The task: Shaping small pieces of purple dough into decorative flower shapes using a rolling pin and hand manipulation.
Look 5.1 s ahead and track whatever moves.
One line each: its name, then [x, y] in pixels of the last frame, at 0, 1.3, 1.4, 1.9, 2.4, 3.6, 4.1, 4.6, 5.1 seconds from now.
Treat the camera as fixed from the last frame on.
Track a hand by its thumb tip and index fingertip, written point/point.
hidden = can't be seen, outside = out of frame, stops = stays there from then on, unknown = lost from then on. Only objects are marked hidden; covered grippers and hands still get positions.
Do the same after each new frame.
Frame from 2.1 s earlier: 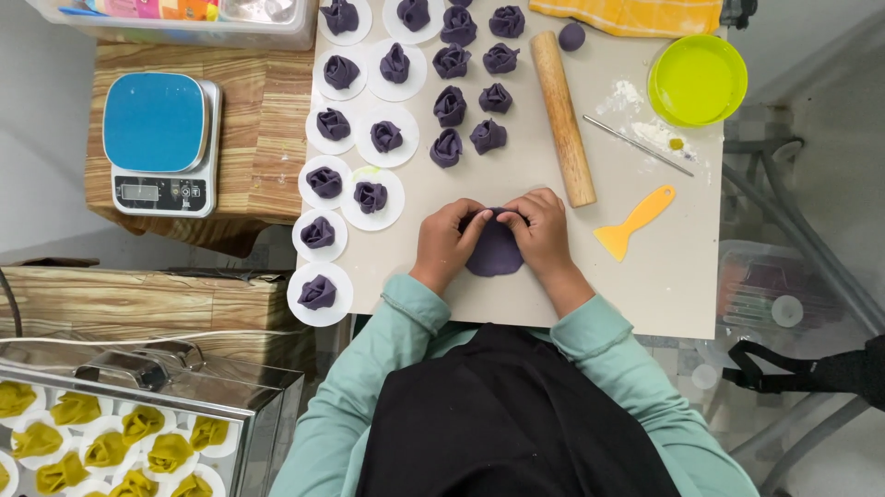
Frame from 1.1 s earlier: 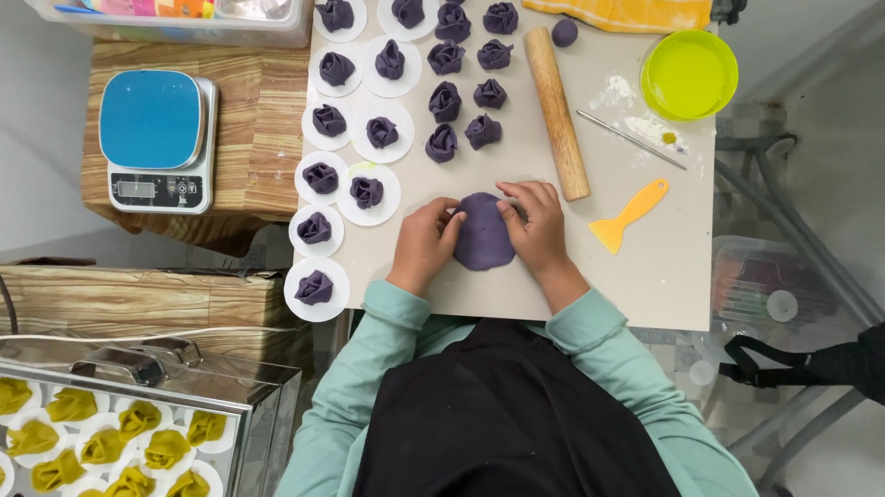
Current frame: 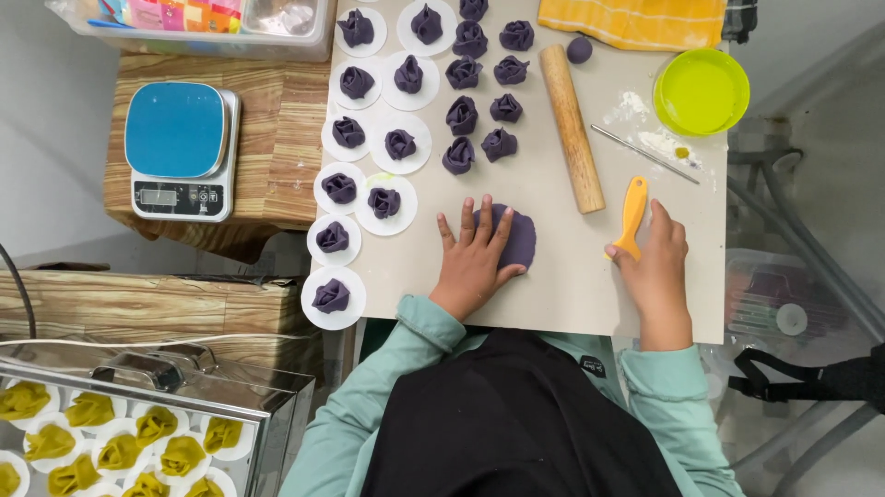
yellow plastic dough scraper: [631, 222] [682, 233] [699, 238] [591, 251] [588, 244] [570, 248] [533, 244] [528, 253] [545, 270]
left hand: [527, 266]/[509, 210] [509, 274]/[475, 213] [510, 274]/[473, 214] [502, 276]/[463, 217] [503, 275]/[464, 217] [497, 268]/[464, 216] stops
right hand: [612, 249]/[657, 204] [648, 250]/[663, 223] [665, 242]/[664, 232] [561, 246]/[557, 240] [565, 241]/[555, 237] [552, 244]/[543, 242] [518, 246]/[511, 245] [511, 250]/[508, 246] [527, 268]/[525, 265]

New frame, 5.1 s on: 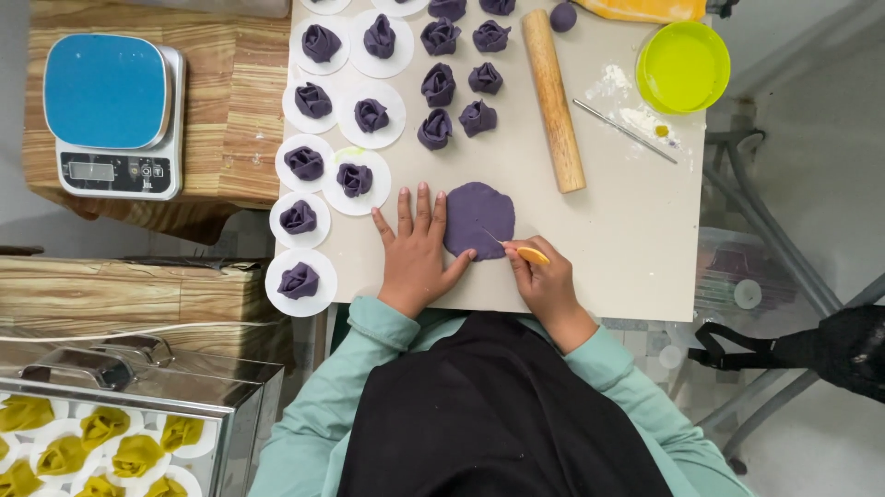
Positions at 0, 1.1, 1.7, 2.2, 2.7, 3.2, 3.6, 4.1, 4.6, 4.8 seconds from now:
yellow plastic dough scraper: [526, 253] [547, 198] [528, 206] [518, 213] [533, 204] [503, 188] [490, 191] [481, 178] [466, 206] [461, 212]
left hand: [476, 252]/[442, 195] [483, 267]/[440, 194] [476, 264]/[464, 176] [476, 264]/[465, 176] [479, 265]/[465, 177] [468, 263]/[447, 185] [466, 262]/[446, 183] [465, 260]/[445, 183] [451, 251]/[427, 191] [451, 250]/[429, 194]
right hand: [508, 250]/[505, 247] [525, 194]/[533, 196] [508, 201]/[520, 201] [499, 207]/[510, 208] [515, 198]/[525, 200] [481, 190]/[479, 182] [467, 202]/[469, 188] [461, 188]/[463, 178] [465, 211]/[452, 212] [461, 214]/[448, 217]

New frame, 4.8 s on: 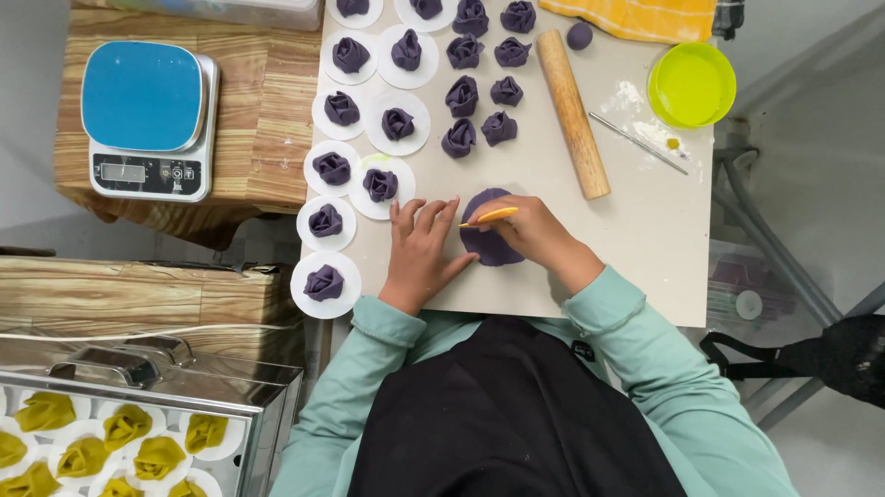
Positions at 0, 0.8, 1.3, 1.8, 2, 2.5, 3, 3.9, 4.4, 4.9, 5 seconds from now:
purple dough piece: [491, 231] [496, 228] [495, 221] [495, 217] [496, 218] [502, 232] [508, 231] [520, 241] [522, 235] [514, 234] [514, 234]
yellow plastic dough scraper: [488, 217] [549, 195] [536, 242] [517, 250] [511, 253] [558, 225] [599, 235] stops
left hand: [475, 254]/[456, 200] [461, 245]/[439, 187] [469, 251]/[470, 218] [470, 251]/[469, 220] [470, 250]/[469, 216] [468, 238]/[455, 207] [475, 213]/[478, 204] [492, 234]/[493, 210] [491, 237]/[490, 225] [491, 237]/[494, 224] [498, 237]/[495, 221]
right hand: [487, 219]/[475, 222] [519, 197]/[521, 180] [511, 249]/[535, 230] [495, 253]/[514, 237] [491, 255]/[509, 241] [567, 243]/[573, 207] [523, 215]/[516, 195] [496, 215]/[495, 202] [497, 219]/[504, 212] [508, 214]/[512, 217] [507, 215]/[513, 218]

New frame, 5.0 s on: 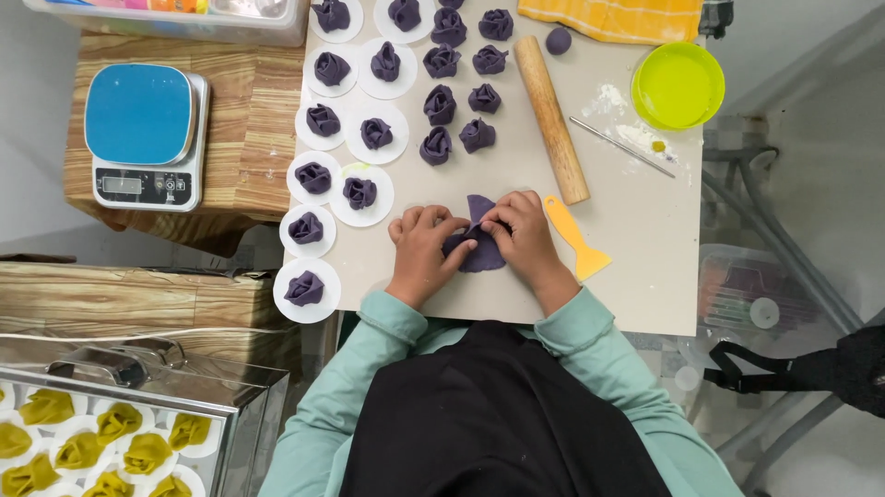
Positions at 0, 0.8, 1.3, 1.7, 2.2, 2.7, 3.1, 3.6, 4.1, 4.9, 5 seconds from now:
left hand: [470, 242]/[467, 226] [453, 228]/[463, 215] [472, 208]/[473, 206] [459, 221]/[470, 209] [463, 222]/[467, 221] [458, 225]/[464, 215] [458, 253]/[460, 241] [471, 261]/[469, 258] [465, 253]/[462, 252] [464, 240]/[463, 242] [465, 241]/[464, 243]
right hand: [480, 220]/[486, 223] [500, 203]/[498, 194] [483, 209]/[485, 209] [492, 227]/[491, 219] [488, 234]/[492, 231] [489, 237]/[491, 226] [490, 269]/[499, 261] [482, 255]/[489, 248] [493, 237]/[489, 242] [487, 235]/[491, 234] [487, 233]/[490, 235]

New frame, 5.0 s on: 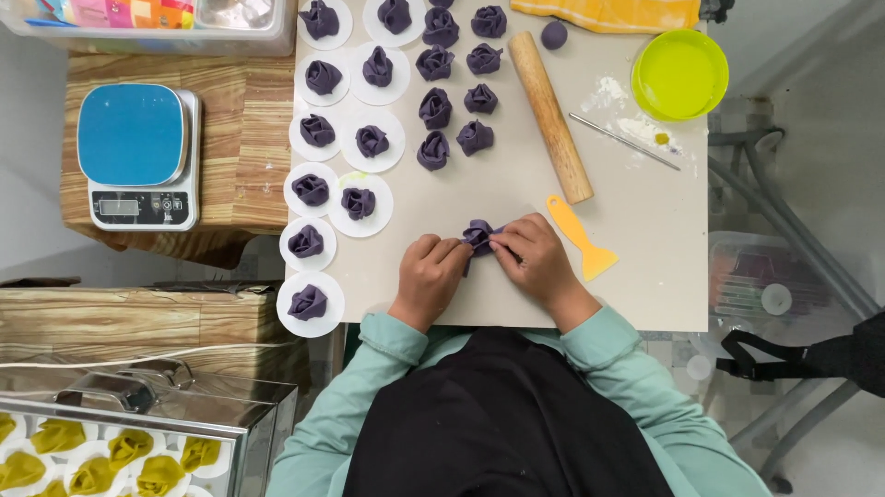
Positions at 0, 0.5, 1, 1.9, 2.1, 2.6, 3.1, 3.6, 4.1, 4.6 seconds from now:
left hand: [468, 248]/[467, 250] [429, 240]/[437, 231] [430, 254]/[439, 237] [455, 230]/[460, 228] [455, 230]/[460, 228] [445, 232]/[459, 218] [441, 234]/[453, 220] [438, 236]/[450, 224] [469, 256]/[464, 239] [492, 264]/[473, 261]
right hand: [491, 240]/[494, 241] [469, 279]/[479, 265] [451, 276]/[462, 271] [473, 255]/[476, 258] [475, 255]/[479, 262] [509, 238]/[508, 224] [509, 233]/[515, 226] [506, 226]/[508, 227] [498, 236]/[494, 224] [504, 232]/[487, 229]

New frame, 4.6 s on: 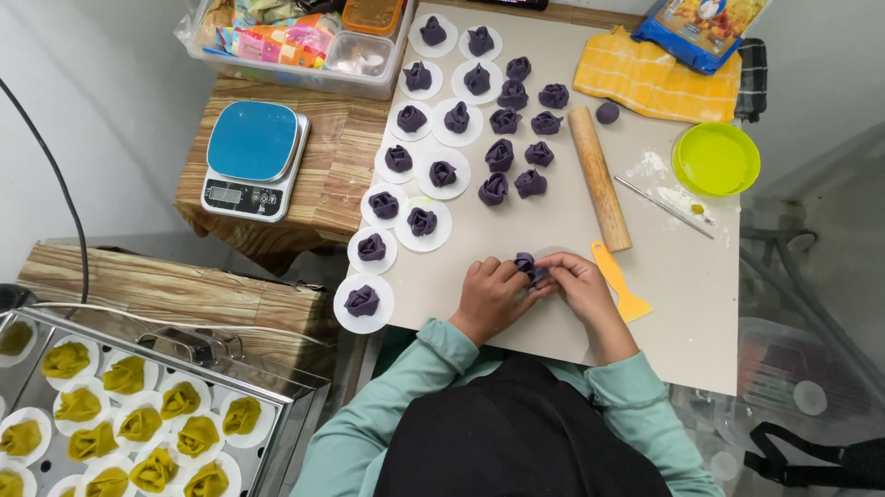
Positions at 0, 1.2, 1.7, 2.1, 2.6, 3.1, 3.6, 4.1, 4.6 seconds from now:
purple dough piece: [528, 269] [523, 268] [524, 268] [524, 269] [524, 269] [524, 269] [526, 270] [520, 274] [485, 227]
yellow plastic dough scraper: [619, 283] [619, 283] [619, 283] [619, 283] [603, 272] [602, 261] [575, 245] [553, 254] [536, 214]
left hand: [538, 290]/[521, 285] [522, 284]/[512, 261] [514, 279]/[505, 248] [520, 281]/[512, 248] [512, 287]/[504, 242] [527, 300]/[508, 257] [527, 290]/[517, 252] [521, 292]/[517, 261] [496, 238]/[476, 218]
right hand: [551, 266]/[536, 261] [544, 256]/[542, 256] [552, 260]/[542, 262] [564, 263]/[551, 258] [603, 286]/[616, 264] [596, 267]/[604, 269] [572, 242]/[580, 240] [543, 261]/[551, 258] [533, 213]/[544, 198]

